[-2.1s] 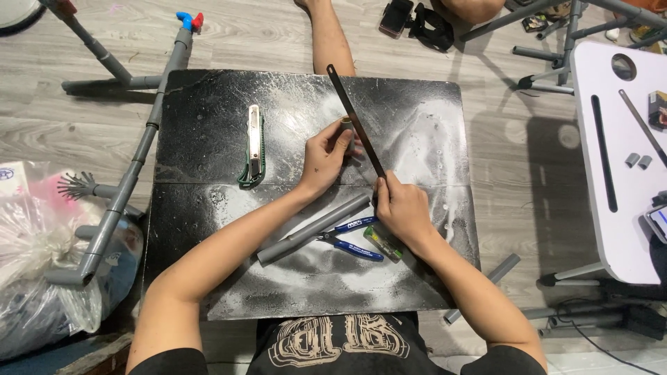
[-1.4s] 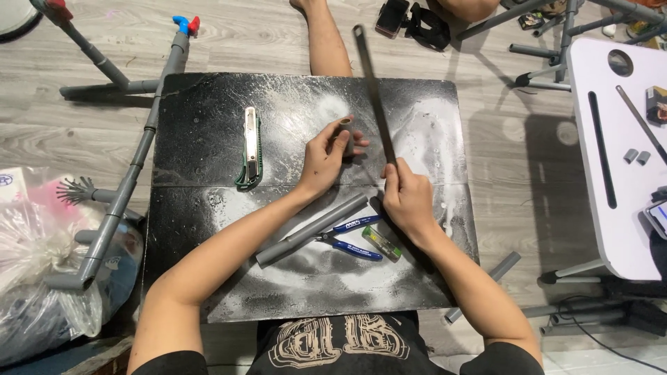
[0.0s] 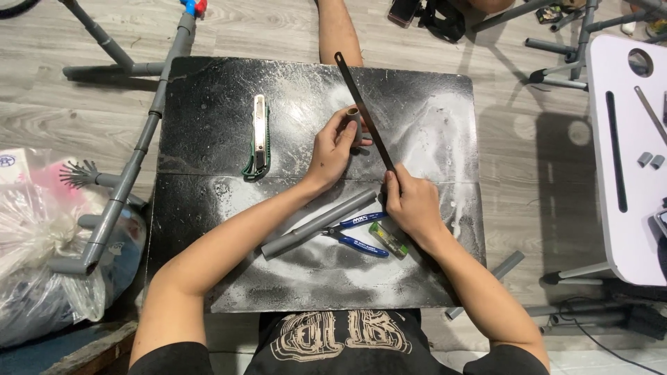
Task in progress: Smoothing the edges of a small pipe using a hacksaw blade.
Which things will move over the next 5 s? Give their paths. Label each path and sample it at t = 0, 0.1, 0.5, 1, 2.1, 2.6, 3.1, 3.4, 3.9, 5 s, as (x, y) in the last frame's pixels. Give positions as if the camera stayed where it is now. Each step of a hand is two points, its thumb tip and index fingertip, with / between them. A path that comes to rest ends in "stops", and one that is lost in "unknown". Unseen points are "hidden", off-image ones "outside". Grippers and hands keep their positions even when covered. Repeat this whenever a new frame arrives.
black hacksaw blade: (368, 119) (366, 122) (368, 122) (382, 106) (379, 114) (371, 119) (366, 124) (365, 127) (370, 126) (391, 108)
small grey pipe piece: (354, 124) (354, 124) (356, 125) (385, 156) (352, 123) (354, 123) (352, 122) (350, 123) (355, 126) (358, 127)
left hand: (353, 120)/(360, 104) (353, 120)/(361, 104) (354, 121)/(361, 106) (385, 158)/(391, 143) (353, 121)/(358, 107) (354, 121)/(360, 107) (351, 119)/(358, 106) (351, 120)/(359, 107) (359, 122)/(367, 117) (359, 124)/(368, 111)
right hand: (387, 171)/(388, 185) (387, 173)/(389, 186) (389, 173)/(391, 185) (398, 161)/(394, 178) (397, 170)/(393, 182) (395, 172)/(391, 185) (390, 176)/(389, 187) (389, 178)/(389, 188) (387, 179)/(388, 186) (403, 166)/(398, 177)

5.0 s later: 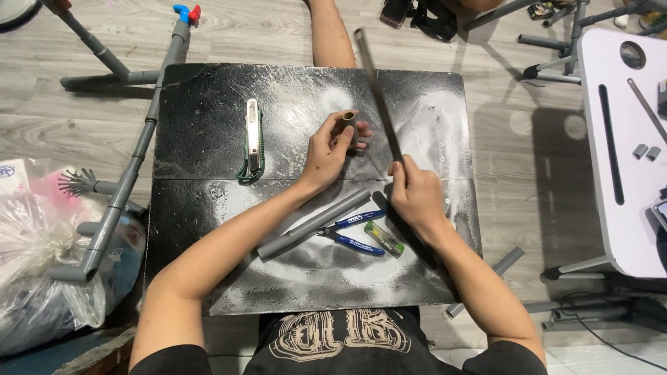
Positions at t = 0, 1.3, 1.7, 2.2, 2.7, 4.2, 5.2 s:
black hacksaw blade: (381, 107) (368, 112) (420, 78) (359, 121) stops
small grey pipe piece: (350, 127) (362, 134) (374, 149) (345, 124) stops
left hand: (350, 124)/(359, 111) (366, 136)/(370, 119) (375, 150)/(383, 131) (342, 122)/(350, 108) stops
right hand: (395, 165)/(392, 175) (387, 166)/(383, 182) (411, 143)/(395, 157) (384, 172)/(385, 185) stops

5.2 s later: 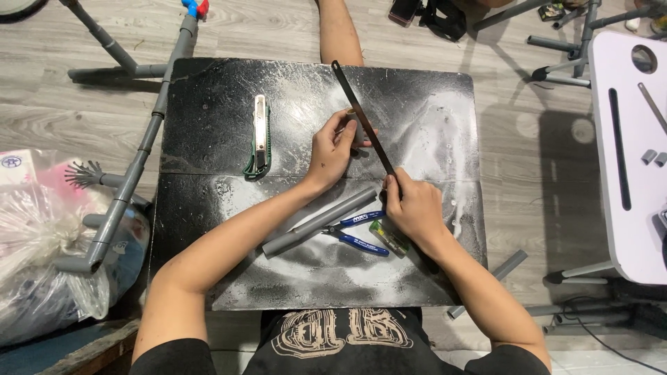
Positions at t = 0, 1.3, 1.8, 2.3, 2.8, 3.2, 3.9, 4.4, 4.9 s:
black hacksaw blade: (367, 125) (414, 90) (370, 121) (370, 121) (372, 119) (369, 122) (373, 122) stops
small grey pipe piece: (354, 125) (360, 130) (357, 126) (356, 126) (356, 125) (354, 126) (360, 126) (361, 131) (368, 135)
left hand: (355, 119)/(363, 110) (361, 126)/(369, 119) (356, 122)/(365, 116) (355, 121)/(365, 116) (355, 121)/(362, 114) (356, 119)/(364, 115) (361, 122)/(367, 116) (363, 126)/(370, 121) (372, 136)/(375, 122)
right hand: (389, 177)/(389, 187) (413, 161)/(402, 175) (389, 172)/(393, 186) (389, 173)/(390, 186) (392, 171)/(392, 186) (389, 173)/(392, 187) (392, 172)/(395, 185) stops

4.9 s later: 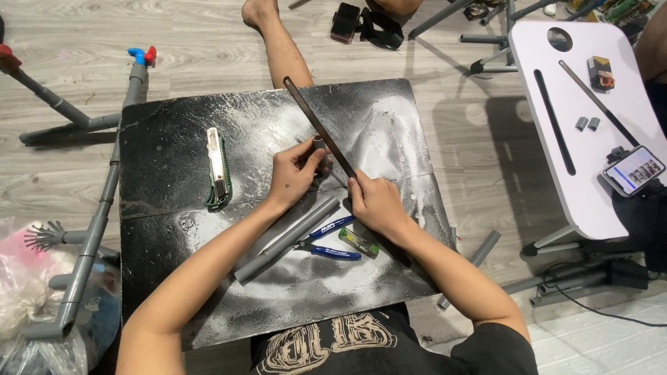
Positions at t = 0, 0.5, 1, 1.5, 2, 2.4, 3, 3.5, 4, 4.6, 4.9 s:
black hacksaw blade: (325, 135) (325, 134) (329, 130) (330, 129) (329, 131) (326, 130) (331, 120) (335, 120) (321, 135) stops
small grey pipe piece: (320, 149) (320, 149) (333, 161) (331, 158) (325, 152) (326, 154) (339, 168) (310, 140) stops
left hand: (324, 149)/(324, 136) (323, 150)/(323, 134) (336, 163)/(336, 146) (332, 161)/(332, 149) (333, 156)/(329, 143) (333, 158)/(332, 144) (340, 172)/(341, 154) (317, 141)/(314, 121) (308, 134)/(314, 122) (304, 132)/(310, 122) (303, 132)/(310, 122)

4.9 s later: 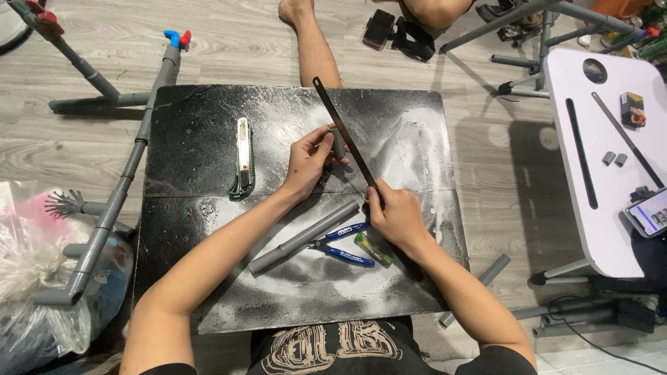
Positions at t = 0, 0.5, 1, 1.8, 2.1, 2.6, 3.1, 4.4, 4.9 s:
black hacksaw blade: (348, 140) (347, 140) (348, 141) (353, 136) (354, 134) (361, 128) (358, 126) (349, 133) (348, 137)
small grey pipe piece: (338, 143) (337, 143) (337, 143) (346, 156) (343, 154) (357, 159) (359, 165) (345, 162) (344, 162)
left hand: (331, 133)/(339, 124) (332, 132)/(341, 124) (330, 133)/(339, 125) (348, 148)/(356, 146) (344, 146)/(351, 143) (363, 159)/(364, 149) (365, 164)/(368, 153) (354, 155)/(357, 148) (348, 151)/(353, 147)

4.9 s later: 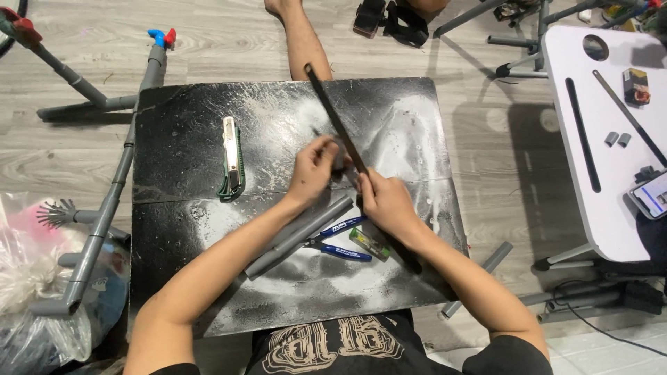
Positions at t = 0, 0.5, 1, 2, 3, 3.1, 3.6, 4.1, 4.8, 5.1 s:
small grey pipe piece: (338, 154) (350, 161) (338, 152) (352, 157) (334, 149) (329, 139) (346, 153) (328, 137) (327, 135) (323, 130)
left hand: (341, 142)/(347, 138) (355, 160)/(358, 155) (344, 143)/(351, 143) (353, 154)/(360, 148) (345, 143)/(351, 139) (328, 132)/(336, 126) (353, 153)/(352, 143) (326, 129)/(334, 125) (334, 130)/(340, 125) (325, 125)/(334, 121)

